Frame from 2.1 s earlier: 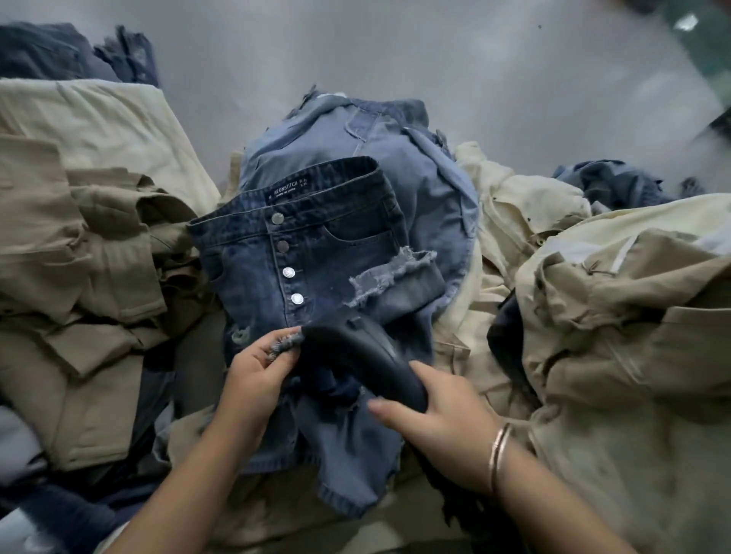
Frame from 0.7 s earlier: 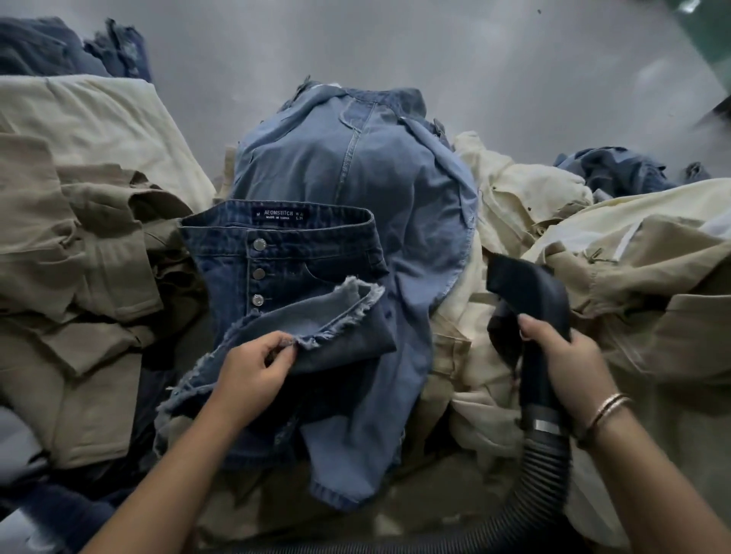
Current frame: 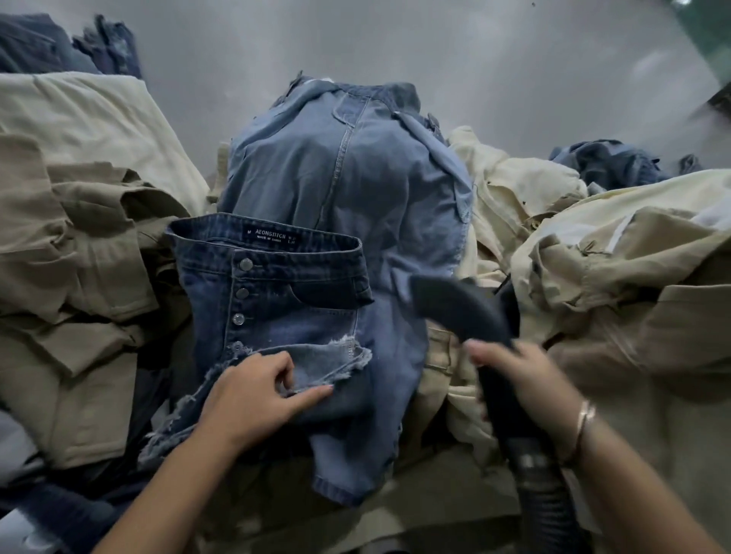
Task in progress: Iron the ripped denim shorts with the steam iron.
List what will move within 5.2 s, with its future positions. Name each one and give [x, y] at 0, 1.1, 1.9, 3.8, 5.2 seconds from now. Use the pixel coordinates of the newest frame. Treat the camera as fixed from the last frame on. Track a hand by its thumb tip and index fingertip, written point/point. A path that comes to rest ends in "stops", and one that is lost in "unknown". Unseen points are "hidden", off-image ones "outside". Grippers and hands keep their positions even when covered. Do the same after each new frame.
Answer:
ripped dark denim shorts: [268, 326] [271, 329] [326, 317] [282, 314] [259, 286]
black steam iron with hose: [485, 343] [428, 370] [518, 323] [539, 306] [402, 323]
left hand: [330, 392]/[289, 388] [353, 396]/[367, 375] [273, 306]/[286, 297] [204, 333]/[190, 323] [336, 354]/[340, 295]
right hand: [460, 348]/[471, 364] [410, 370]/[422, 399] [483, 351]/[488, 347] [510, 355]/[517, 384] [354, 384]/[348, 366]

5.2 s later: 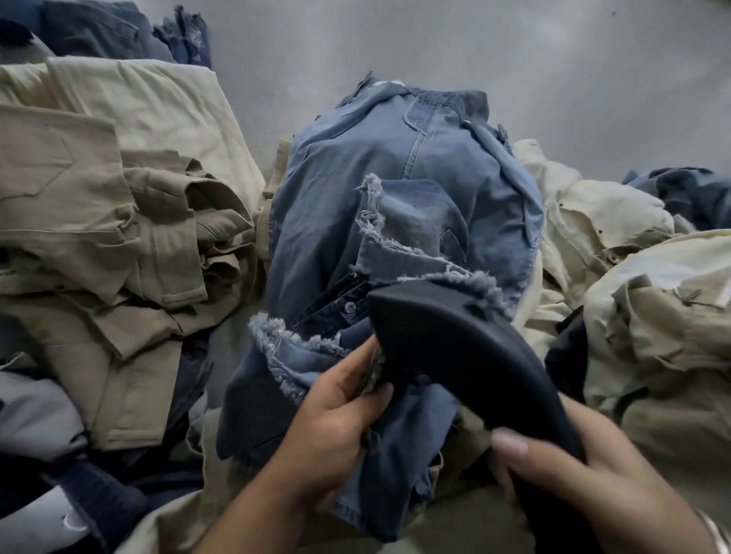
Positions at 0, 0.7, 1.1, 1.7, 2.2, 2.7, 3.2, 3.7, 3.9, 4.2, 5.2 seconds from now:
ripped dark denim shorts: [348, 320] [368, 329] [366, 385] [379, 427] [397, 490] [372, 411] hidden hidden hidden outside [362, 506]
black steam iron with hose: [497, 377] [535, 312] [554, 352] [588, 355] [622, 358] [521, 394] outside hidden outside [718, 485] outside
left hand: [398, 388]/[413, 326] [385, 399]/[400, 339] [362, 393]/[418, 438] unknown
right hand: [438, 443]/[423, 413] [498, 357]/[507, 374] [585, 459]/[540, 439] unknown

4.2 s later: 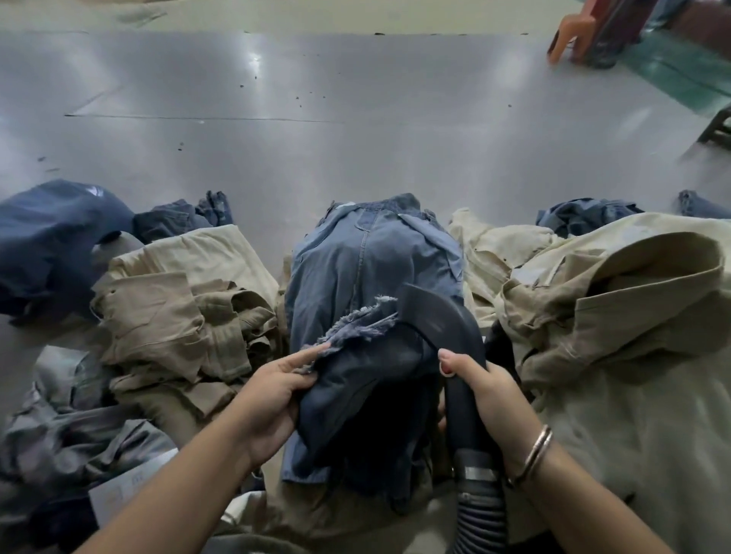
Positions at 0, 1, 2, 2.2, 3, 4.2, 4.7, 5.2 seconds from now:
ripped dark denim shorts: [360, 383] [335, 395] [354, 383] [356, 381] [383, 428] [387, 410] [396, 380] [400, 369]
black steam iron with hose: [453, 343] [433, 374] [468, 381] [449, 380] [460, 375] [499, 279] [521, 272] [528, 244]
left hand: [320, 383]/[340, 352] [292, 377]/[313, 370] [335, 391]/[333, 379] [352, 369]/[319, 333] [335, 418]/[325, 414] [308, 296]/[338, 323] [286, 366]/[330, 343] [292, 353]/[338, 349]
right hand: [436, 352]/[436, 379] [422, 403]/[424, 416] [450, 406]/[454, 431] [412, 419]/[431, 425] [441, 398]/[446, 417] [484, 341]/[457, 334] [515, 327]/[500, 326] [520, 304]/[520, 319]

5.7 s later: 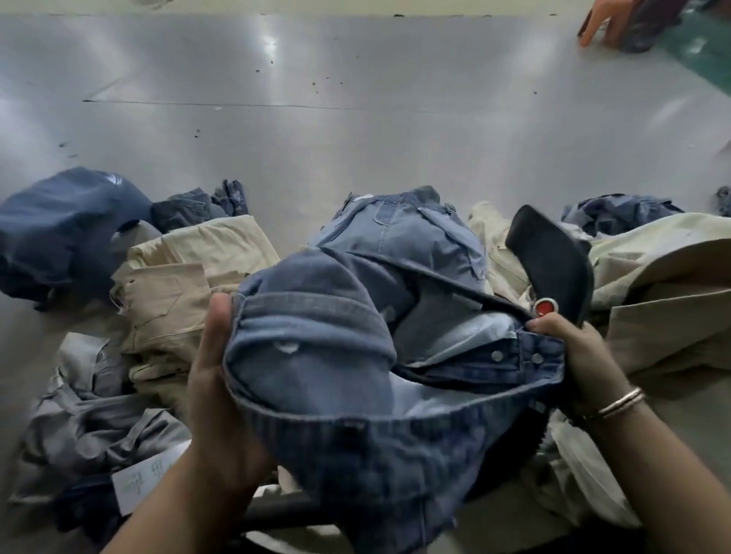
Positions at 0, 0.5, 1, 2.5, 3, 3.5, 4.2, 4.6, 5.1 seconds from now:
ripped dark denim shorts: [383, 388] [330, 347] [369, 349] [378, 408] [385, 388] [411, 374] [400, 439] [414, 405] [390, 379]
black steam iron with hose: [556, 274] [470, 330] [516, 324] [485, 325] [546, 308] [564, 289] [531, 297] [518, 316] [475, 359]
left hand: [237, 300]/[340, 298] [320, 312]/[361, 307] [330, 312]/[376, 318] unknown
right hand: [518, 323]/[530, 328] [488, 374]/[464, 402] [514, 324]/[500, 396] [458, 397]/[455, 360] [498, 345]/[522, 335] [528, 344]/[493, 334] [499, 354]/[496, 336] [480, 363]/[484, 355] [460, 391]/[468, 420]

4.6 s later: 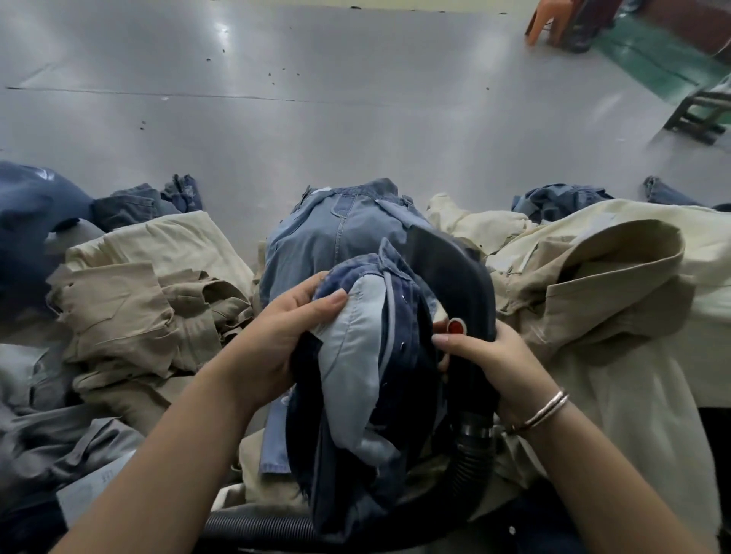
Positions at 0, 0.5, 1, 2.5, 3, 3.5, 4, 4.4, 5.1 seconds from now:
ripped dark denim shorts: [365, 388] [342, 365] [361, 377] [347, 381] [337, 390] [338, 365] [338, 370] [334, 368] [396, 325]
black steam iron with hose: [460, 297] [414, 337] [467, 299] [408, 377] [394, 376] [429, 326] [412, 314] [391, 295] [492, 269]
left hand: [349, 302]/[368, 282] [343, 353]/[342, 276] [312, 307]/[361, 329] [322, 336]/[346, 328] [310, 345]/[331, 332] [281, 310]/[330, 302] [291, 300]/[325, 299] [289, 305]/[344, 307] [368, 337]/[374, 334]
right hand: [427, 343]/[432, 336] [399, 367]/[411, 395] [456, 311]/[441, 350] [388, 410]/[406, 445] [361, 409]/[394, 452] [386, 376]/[407, 349] [386, 374]/[388, 362] [375, 376]/[377, 340] [438, 315]/[448, 305]

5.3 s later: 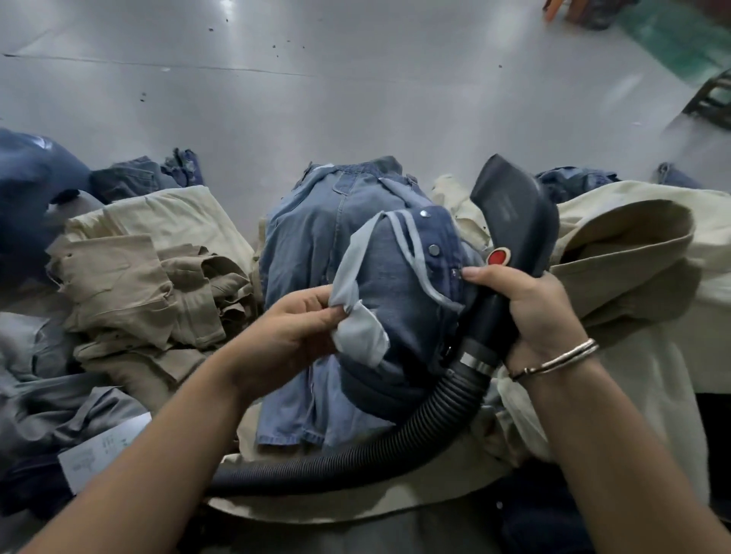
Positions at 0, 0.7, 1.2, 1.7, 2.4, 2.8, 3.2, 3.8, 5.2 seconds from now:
ripped dark denim shorts: [400, 308] [361, 348] [311, 303] [324, 326] [318, 339] [300, 344] [299, 353] [344, 375] [319, 326]
black steam iron with hose: [516, 228] [485, 255] [438, 358] [449, 337] [423, 353] [415, 362] [428, 347] [429, 309] [428, 343]
left hand: [350, 309]/[371, 310] [328, 277]/[356, 290] [268, 250]/[290, 263] [278, 265]/[305, 278] [309, 293]/[326, 303] [305, 299]/[300, 323] [299, 304]/[287, 328] [308, 326]/[324, 317] [322, 317]/[336, 296]
right hand: [455, 273]/[460, 270] [435, 309]/[441, 307] [425, 460]/[433, 422] [431, 433]/[436, 413] [405, 435]/[421, 411] [407, 450]/[417, 428] [414, 429]/[415, 416] [401, 390]/[400, 358] [406, 417]/[422, 419]

